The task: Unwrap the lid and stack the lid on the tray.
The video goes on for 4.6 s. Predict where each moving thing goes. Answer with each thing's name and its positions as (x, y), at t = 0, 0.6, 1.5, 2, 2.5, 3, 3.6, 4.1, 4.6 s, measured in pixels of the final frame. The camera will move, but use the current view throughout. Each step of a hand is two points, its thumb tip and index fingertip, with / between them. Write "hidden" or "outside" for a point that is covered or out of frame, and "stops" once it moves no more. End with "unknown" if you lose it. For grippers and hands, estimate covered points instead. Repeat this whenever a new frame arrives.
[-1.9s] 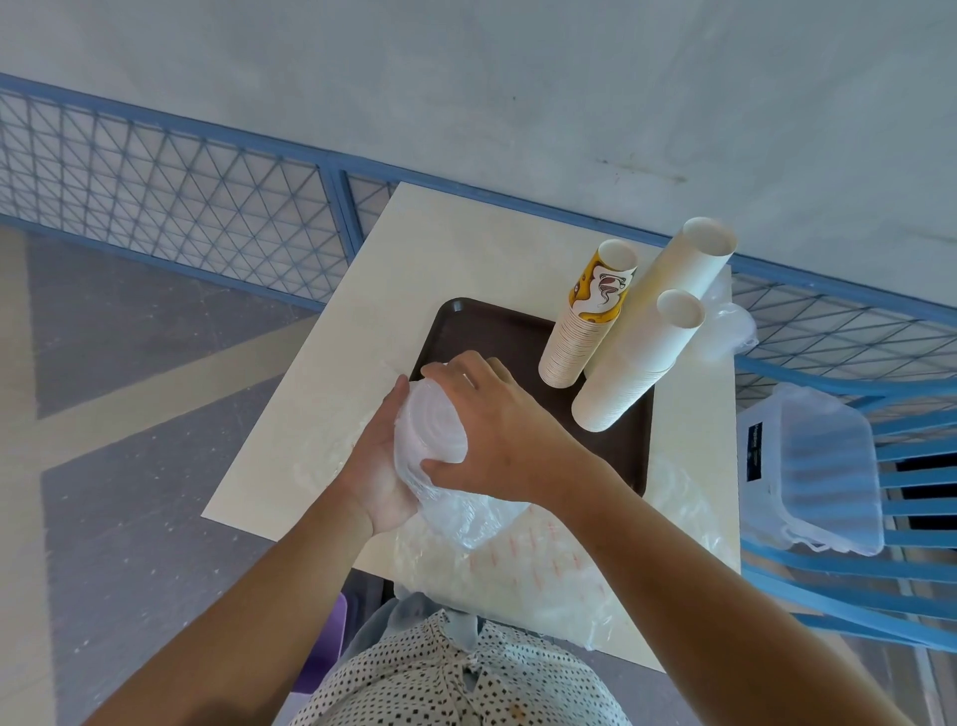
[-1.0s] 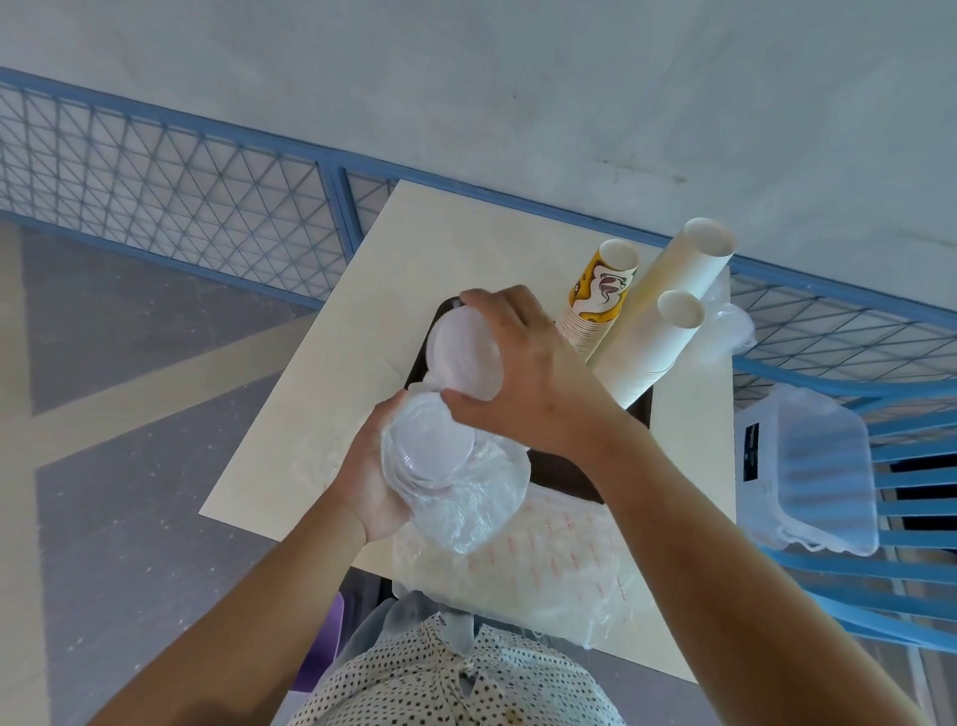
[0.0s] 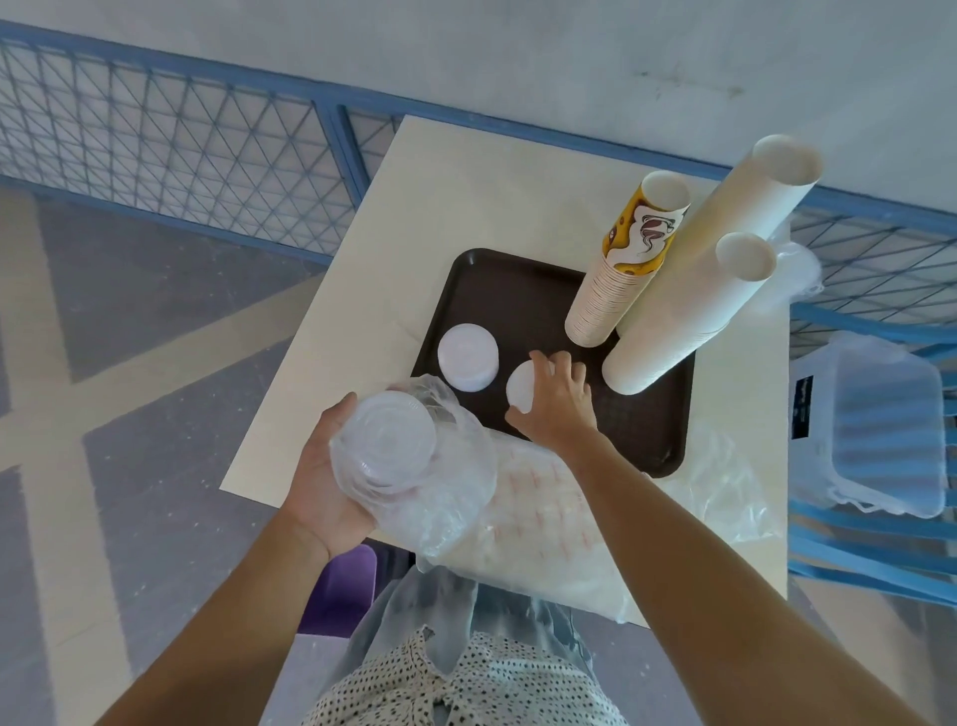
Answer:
stack of white plastic lids: (390, 440) (391, 438) (398, 435) (404, 434) (401, 435) (399, 430) (419, 417) (430, 422) (436, 414)
clear plastic bag: (423, 472) (424, 470) (431, 464) (437, 462) (436, 465) (436, 463) (443, 487) (447, 490) (451, 492)
left hand: (360, 399)/(401, 392) (361, 394)/(407, 387) (369, 388)/(417, 385) (368, 390)/(409, 381) (369, 395)/(413, 391) (359, 383)/(413, 383) (396, 389)/(442, 387) unknown
right hand: (508, 411)/(538, 355) (501, 390)/(523, 358) (503, 388)/(543, 334) (512, 402)/(537, 351) (521, 407)/(532, 365) (512, 411)/(537, 360) (408, 449)/(416, 364) (416, 458)/(429, 365) (417, 455)/(439, 357)

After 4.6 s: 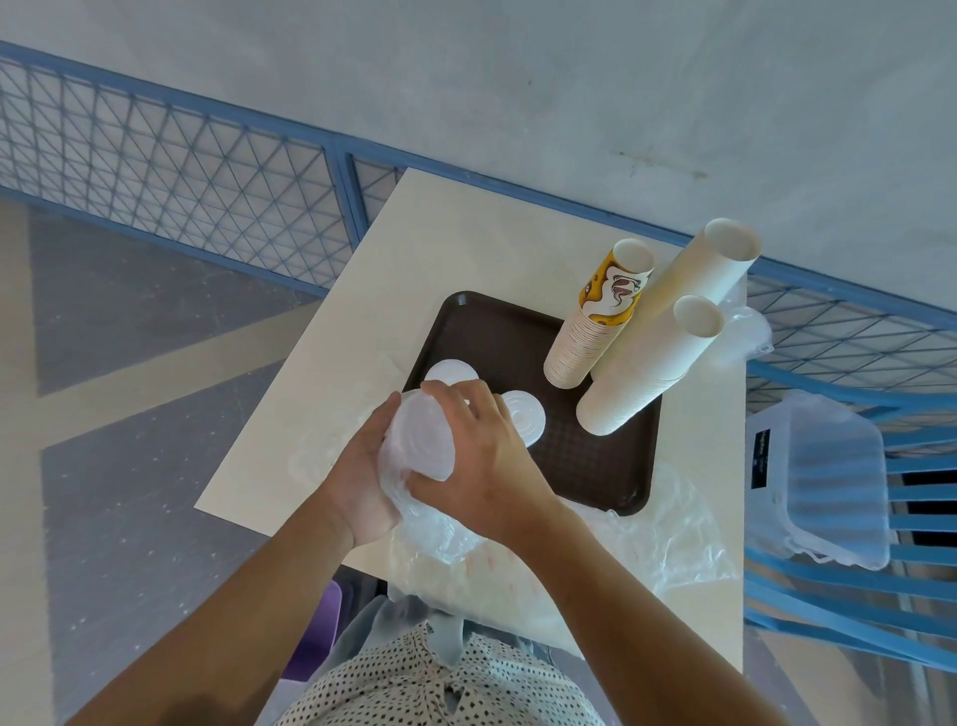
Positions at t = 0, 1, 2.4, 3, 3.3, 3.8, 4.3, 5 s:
stack of white plastic lids: (422, 439) (425, 435) (532, 391) (511, 413) stops
clear plastic bag: (431, 513) (431, 514) (424, 488) (428, 496) stops
left hand: (403, 417)/(430, 414) (414, 423)/(436, 414) (396, 418)/(421, 440) (418, 441)/(428, 459) (414, 431)/(430, 453) (419, 425)/(436, 451) (432, 421)/(441, 452) (415, 428)/(438, 458)
right hand: (401, 476)/(428, 386) (405, 473)/(430, 380) (506, 419)/(539, 352) (489, 436)/(513, 378) (479, 427)/(509, 376) (483, 414)/(504, 383) (483, 417)/(508, 377) (480, 413)/(505, 372)

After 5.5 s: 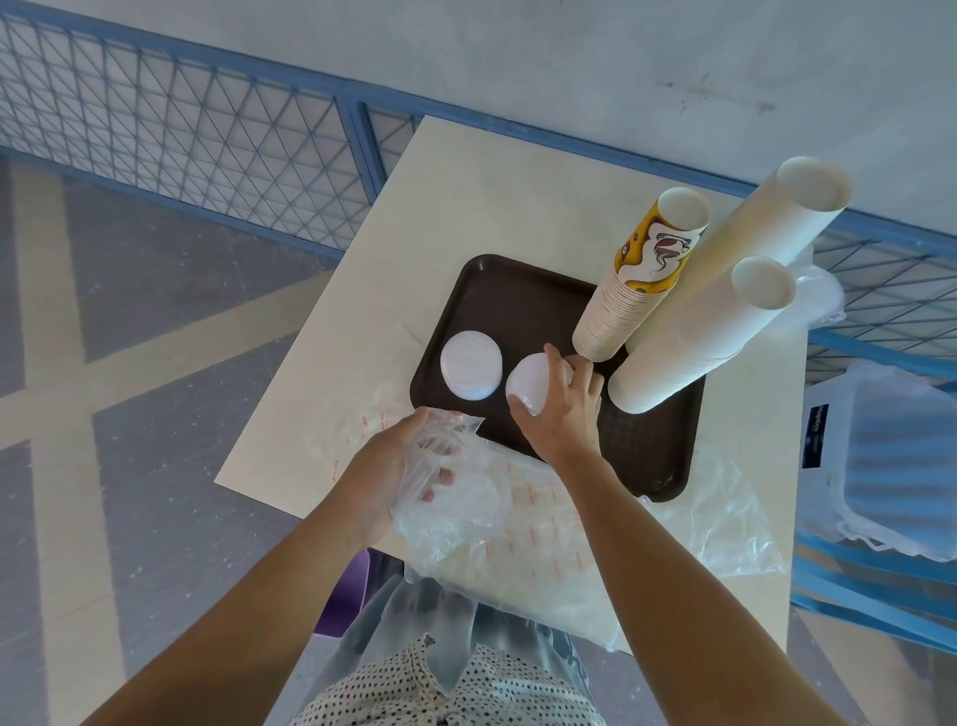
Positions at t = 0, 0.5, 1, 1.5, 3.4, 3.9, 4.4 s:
clear plastic bag: (449, 488) (449, 490) (452, 489) (457, 488) (502, 445) (506, 491) (519, 522)
left hand: (443, 413)/(458, 438) (443, 413)/(456, 444) (444, 414)/(461, 439) (444, 418)/(460, 439) (470, 399)/(454, 360) (439, 418)/(446, 437) (456, 442)/(469, 425)

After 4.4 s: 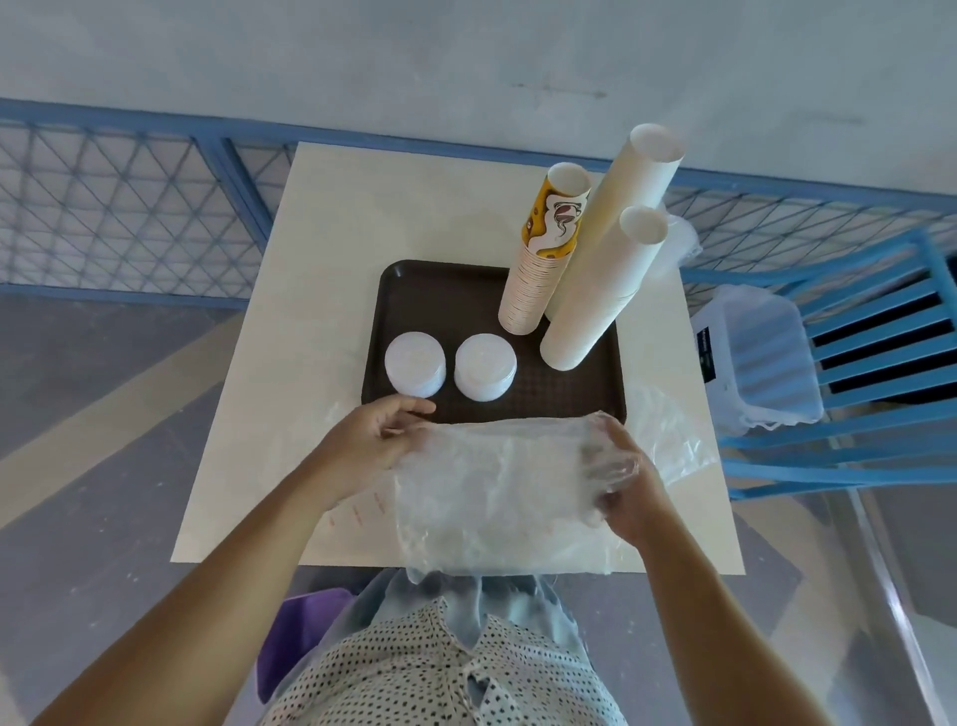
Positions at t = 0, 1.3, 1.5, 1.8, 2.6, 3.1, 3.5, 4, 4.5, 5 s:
clear plastic bag: (505, 484) (505, 479) (509, 486) (507, 498) (520, 497) (508, 495) (515, 501) (506, 499) stops
left hand: (430, 428)/(438, 410) (429, 450)/(435, 447) (421, 455)/(427, 476) (429, 467)/(412, 480) (478, 497)/(474, 443) (475, 517)/(484, 468) (477, 522)/(481, 469) (462, 496)/(464, 442) (528, 461)/(527, 425) (693, 370)/(672, 333)
right hand: (595, 433)/(580, 431) (613, 446)/(595, 425) (608, 453)/(606, 418) (611, 470)/(605, 432) (579, 489)/(606, 448) (491, 505)/(499, 462) (572, 510)/(587, 468) (576, 506)/(577, 480) (630, 477)/(636, 445) (728, 340)/(758, 308)

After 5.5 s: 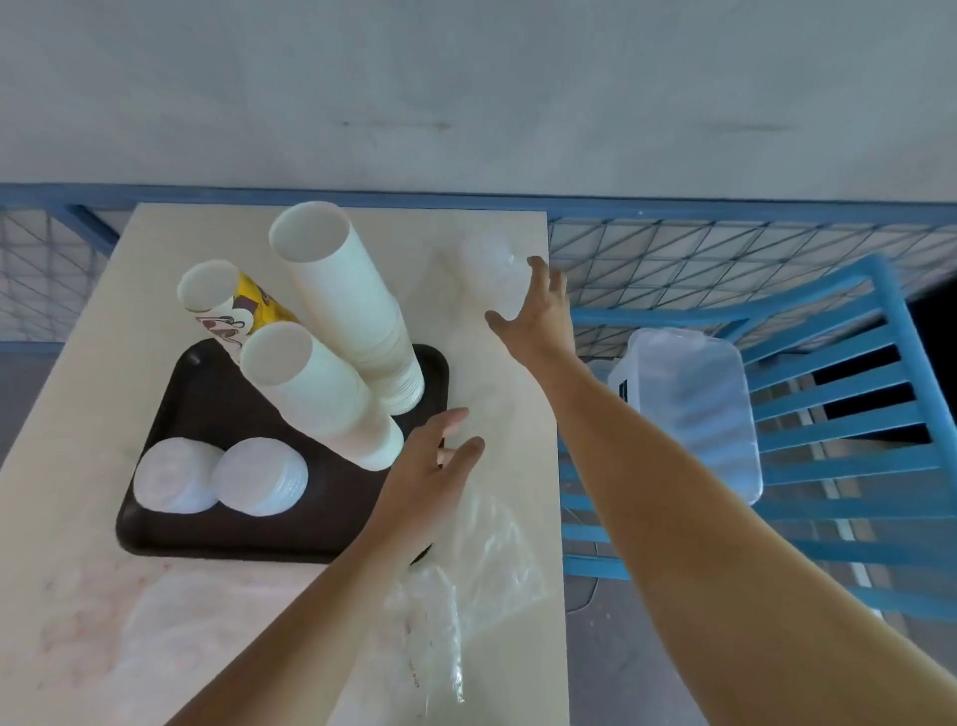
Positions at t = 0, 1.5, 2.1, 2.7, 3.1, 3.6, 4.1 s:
plastic-wrapped stack of lids: (513, 292) (504, 469) (328, 583) (191, 657) (222, 658) (210, 667) (209, 665)
left hand: (475, 437)/(467, 403) (502, 448)/(481, 420) (343, 651)/(322, 531) (171, 725)/(160, 609) outside/(205, 617) outside/(204, 608) outside/(197, 617)
right hand: (492, 316)/(529, 261) (477, 499)/(517, 426) (369, 591)/(375, 558) (177, 722)/(228, 632) (218, 718)/(257, 619) outside/(256, 608) (202, 719)/(239, 618)

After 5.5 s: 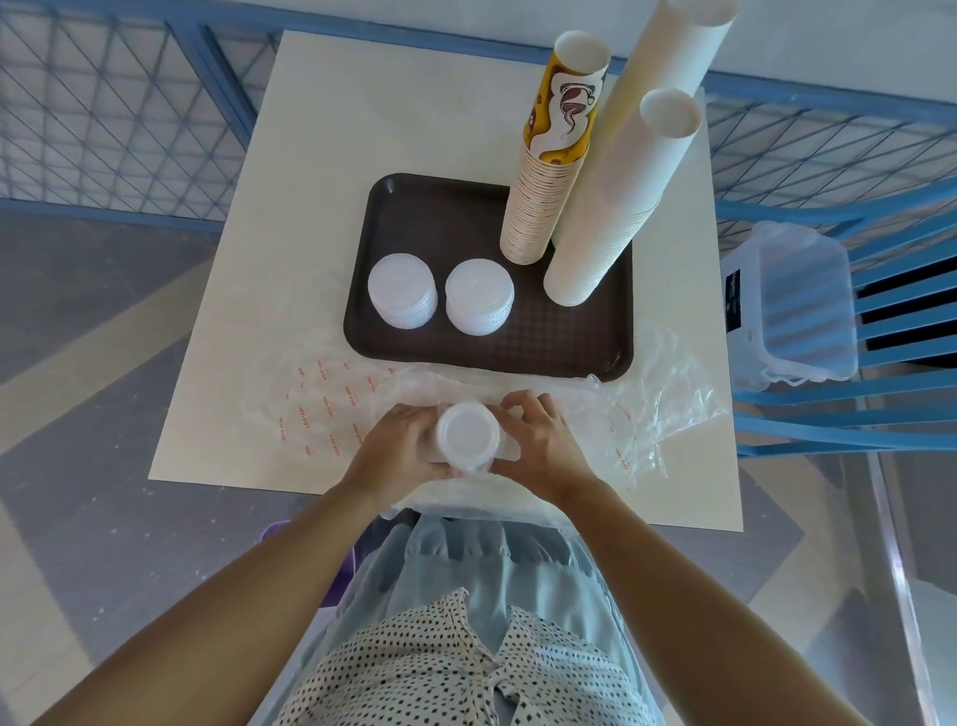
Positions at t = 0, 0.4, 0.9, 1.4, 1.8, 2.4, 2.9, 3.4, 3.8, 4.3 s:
plastic-wrapped stack of lids: (468, 437) (469, 436) (469, 438) (472, 435) (484, 411) (462, 388) (459, 392) (463, 385) (453, 375) (470, 377)
small bunch of translucent white lids: hidden hidden hidden hidden hidden (465, 377) (464, 378) (464, 337) (565, 294) (545, 339)
left hand: (467, 471)/(453, 413) (469, 489)/(455, 386) (473, 477)/(462, 407) (474, 473)/(460, 401) (486, 456)/(474, 374) (489, 423)/(473, 350) (487, 427)/(472, 360) (483, 423)/(470, 357) (474, 418)/(454, 343) (497, 416)/(460, 347)
right hand: (477, 468)/(487, 407) (482, 469)/(499, 398) (475, 471)/(491, 412) (473, 468)/(486, 404) (489, 455)/(501, 386) (459, 419)/(409, 310) (458, 411)/(415, 329) (461, 385)/(419, 293) (555, 337)/(538, 251) (522, 362)/(541, 303)

